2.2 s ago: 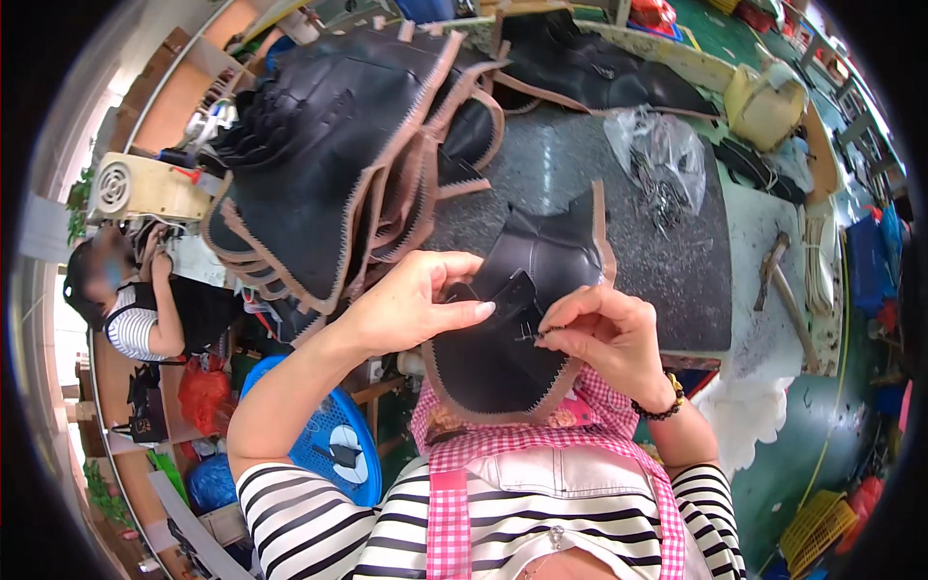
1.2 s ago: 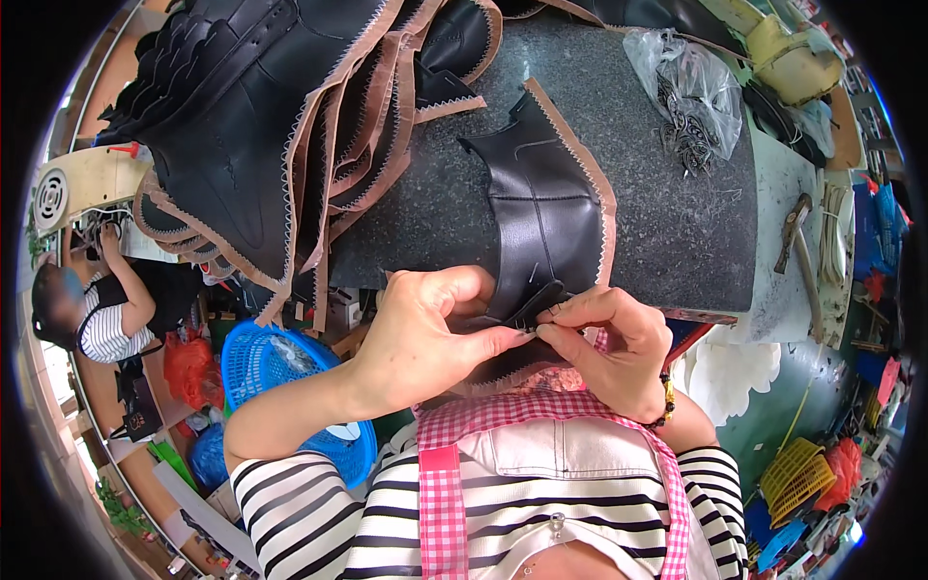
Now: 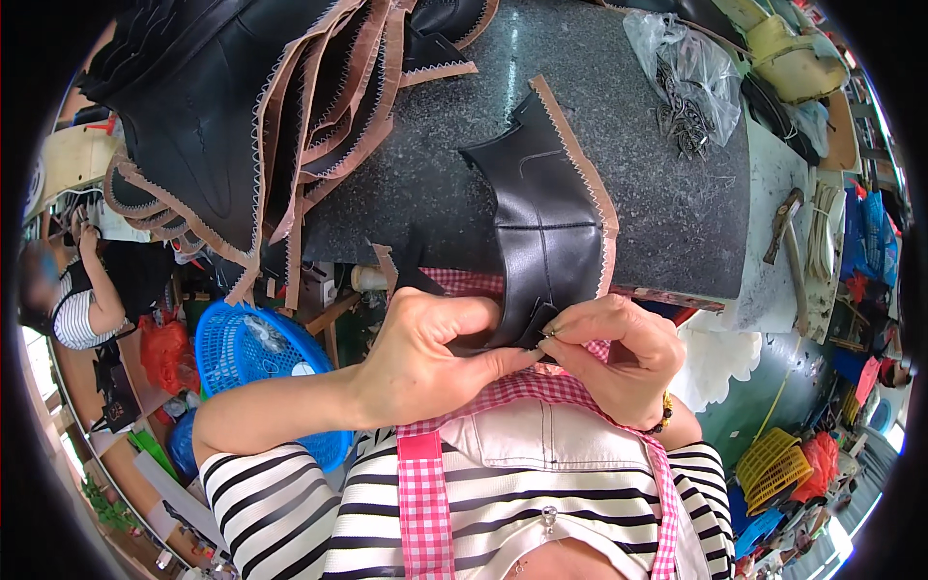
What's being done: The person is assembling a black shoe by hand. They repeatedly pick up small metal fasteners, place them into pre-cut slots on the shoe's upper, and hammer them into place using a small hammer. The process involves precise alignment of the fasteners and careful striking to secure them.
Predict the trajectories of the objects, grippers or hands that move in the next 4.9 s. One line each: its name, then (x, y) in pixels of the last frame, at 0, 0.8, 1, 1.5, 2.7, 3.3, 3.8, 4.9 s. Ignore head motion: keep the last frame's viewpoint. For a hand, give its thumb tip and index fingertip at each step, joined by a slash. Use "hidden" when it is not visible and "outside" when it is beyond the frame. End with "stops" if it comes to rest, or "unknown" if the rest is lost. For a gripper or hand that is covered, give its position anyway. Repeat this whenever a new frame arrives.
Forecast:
black leather shoe upper with tan trim: (545, 254) (545, 266) (547, 267) (550, 280) (541, 299) (536, 309) (539, 302) (546, 190)
small metal buckle fastener: (544, 339) (543, 365) (544, 366) (555, 377) (552, 403) (552, 410) hidden hidden
left hand: (526, 356)/(503, 350) (521, 383)/(500, 377) (517, 386)/(518, 367) (518, 391)/(521, 374) (512, 415)/(521, 394) (509, 423)/(519, 402) (519, 418)/(513, 404) (518, 242)/(541, 209)
right hand: (549, 343)/(563, 334) (551, 374)/(567, 355) (551, 376)/(566, 359) (566, 379)/(572, 367) (564, 400)/(580, 392) (558, 407)/(579, 402) (559, 407)/(575, 389) (582, 237)/(598, 227)

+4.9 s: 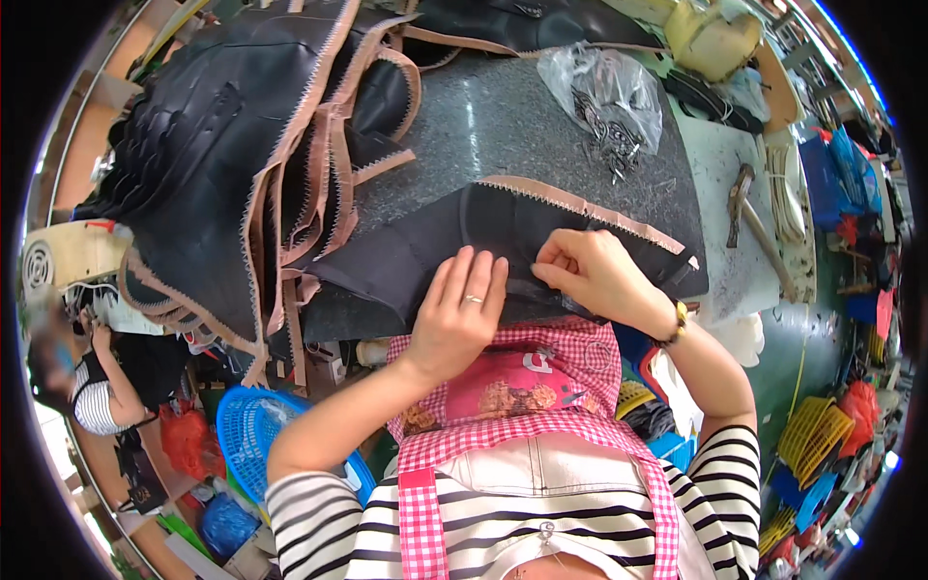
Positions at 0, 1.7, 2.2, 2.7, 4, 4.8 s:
black leather shoe upper with tan trim: (500, 246) (511, 251) stops
small hammer with wooden handle: (757, 228) (569, 326) (544, 325) (572, 314) (569, 290) (543, 316)
left hand: (485, 297)/(499, 264) (487, 308)/(509, 270) (495, 307)/(508, 274) (496, 311)/(507, 276) (498, 312)/(509, 274) (492, 315)/(490, 291)
right hand: (539, 281)/(554, 268) (550, 336)/(558, 320) (551, 343)/(558, 327) (570, 322)/(580, 310) (554, 300)/(563, 293) (557, 320)/(550, 293)

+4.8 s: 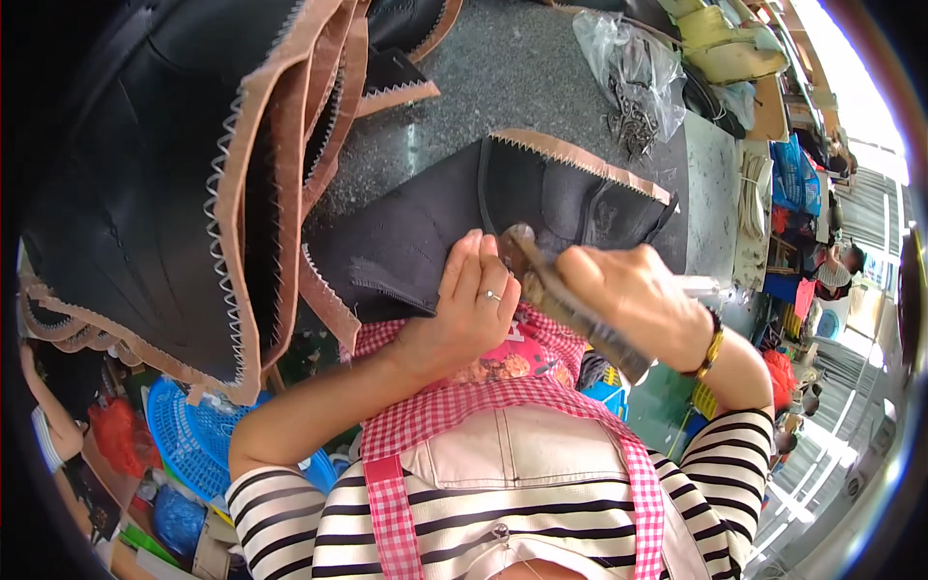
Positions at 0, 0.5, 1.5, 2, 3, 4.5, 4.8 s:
black leather shoe upper with tan trim: (500, 206) (613, 111) outside stops
small hammer with wooden handle: (566, 297) (718, 209) stops
small metal buckle fastener: hidden hidden (609, 166) (577, 217) (568, 241) (573, 218) (561, 227)
left hand: (489, 286)/(488, 260) (664, 82)/(677, 60) (614, 149)/(601, 151) (569, 211)/(569, 210) (566, 233)/(560, 235) (562, 235)/(560, 220) (552, 241)/(550, 224)
right hand: (572, 298)/(574, 272) (695, 194)/(706, 185) (614, 176)/(616, 172) (593, 243)/(596, 227) (591, 264)/(590, 252) (579, 233)/(590, 201) (579, 240)/(570, 224)

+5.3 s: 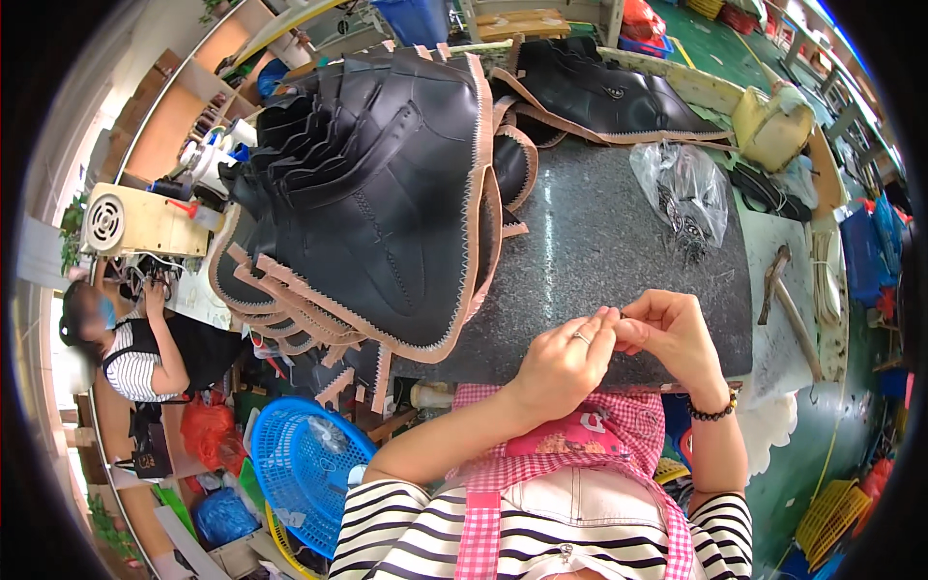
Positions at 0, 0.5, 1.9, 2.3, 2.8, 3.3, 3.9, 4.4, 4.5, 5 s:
black leather shoe upper with tan trim: (384, 196) (384, 188) (578, 324) (581, 326) (579, 324) (589, 329) (589, 330) (591, 339) (589, 346) (584, 339)
small metal buckle fastener: (618, 315) (640, 298) (581, 350) (573, 371) (582, 382) (583, 389) (583, 391) (583, 398) (579, 406) (569, 407)
left hand: (606, 341)/(609, 319) (374, 149)/(348, 133) (545, 357)/(559, 285) (551, 376)/(548, 300) (551, 374)/(543, 331) (576, 402)/(576, 383) (573, 401)/(571, 385) (566, 408)/(558, 347) (557, 404)/(551, 353) (556, 410)/(558, 400)
right hand: (619, 322)/(618, 325) (640, 317)/(644, 301) (595, 350)/(585, 331) (587, 371)/(592, 359) (592, 379)/(601, 371) (590, 386)/(598, 385) (600, 386)/(601, 388) (603, 393)/(605, 394) (599, 400)/(601, 400) (583, 408)/(589, 404)

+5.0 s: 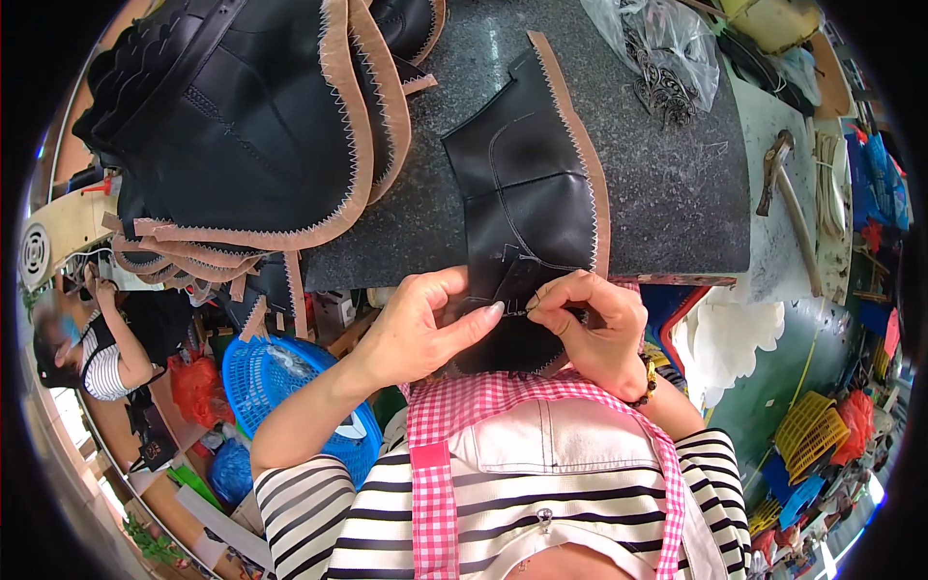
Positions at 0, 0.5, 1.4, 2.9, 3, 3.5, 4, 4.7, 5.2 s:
black leather shoe upper with tan trim: (534, 217) (528, 219) (528, 232) (534, 242) (536, 242) (529, 244) (522, 219) (567, 204) (560, 207)
small metal buckle fastener: (518, 310) (518, 320) (532, 333) (554, 336) (553, 338) hidden hidden hidden hidden
left hand: (499, 316)/(503, 300) (517, 330)/(511, 312) (523, 343)/(489, 335) (539, 359)/(501, 363) (541, 359)/(505, 362) (535, 361)/(505, 363) (516, 341)/(527, 325) (538, 250)/(549, 214) (534, 272)/(543, 227)
right hand: (537, 310)/(544, 306) (529, 314)/(537, 305) (544, 333)/(543, 320) (555, 340)/(568, 325) (555, 339)/(568, 327) (558, 345)/(567, 324) (591, 316)/(589, 267) (585, 232)/(603, 234) (583, 231)/(603, 240)

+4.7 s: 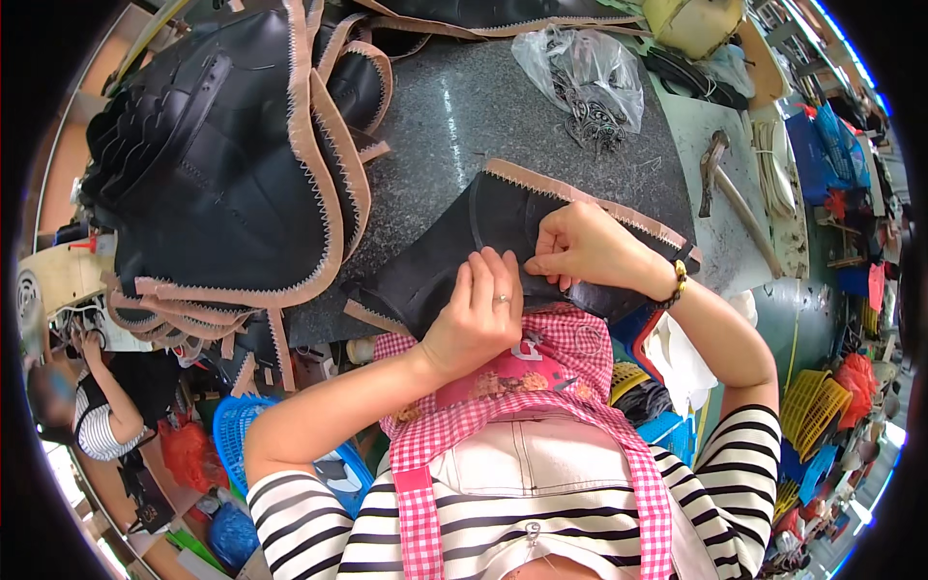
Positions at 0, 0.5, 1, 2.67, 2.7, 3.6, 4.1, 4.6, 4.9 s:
black leather shoe upper with tan trim: (515, 244) (509, 247) (518, 244) (511, 236) (509, 238) (498, 247) outside outside outside
small hammer with wooden handle: (732, 196) (732, 196) (729, 190) (575, 268) (574, 266) (678, 180) (754, 210) stops
left hand: (495, 290)/(499, 256) (494, 310)/(495, 268) (485, 308)/(506, 260) (505, 309)/(503, 271) (503, 311)/(502, 272) (496, 297)/(504, 261) outside (586, 114)/(581, 93) (600, 139)/(592, 127)
right hand: (535, 266)/(551, 265) (532, 266)/(552, 271) (719, 178)/(723, 154) (562, 289)/(580, 273) (560, 286)/(578, 268) (653, 200)/(652, 177) (735, 204)/(738, 180) (607, 139)/(613, 134) (614, 129)/(617, 126)

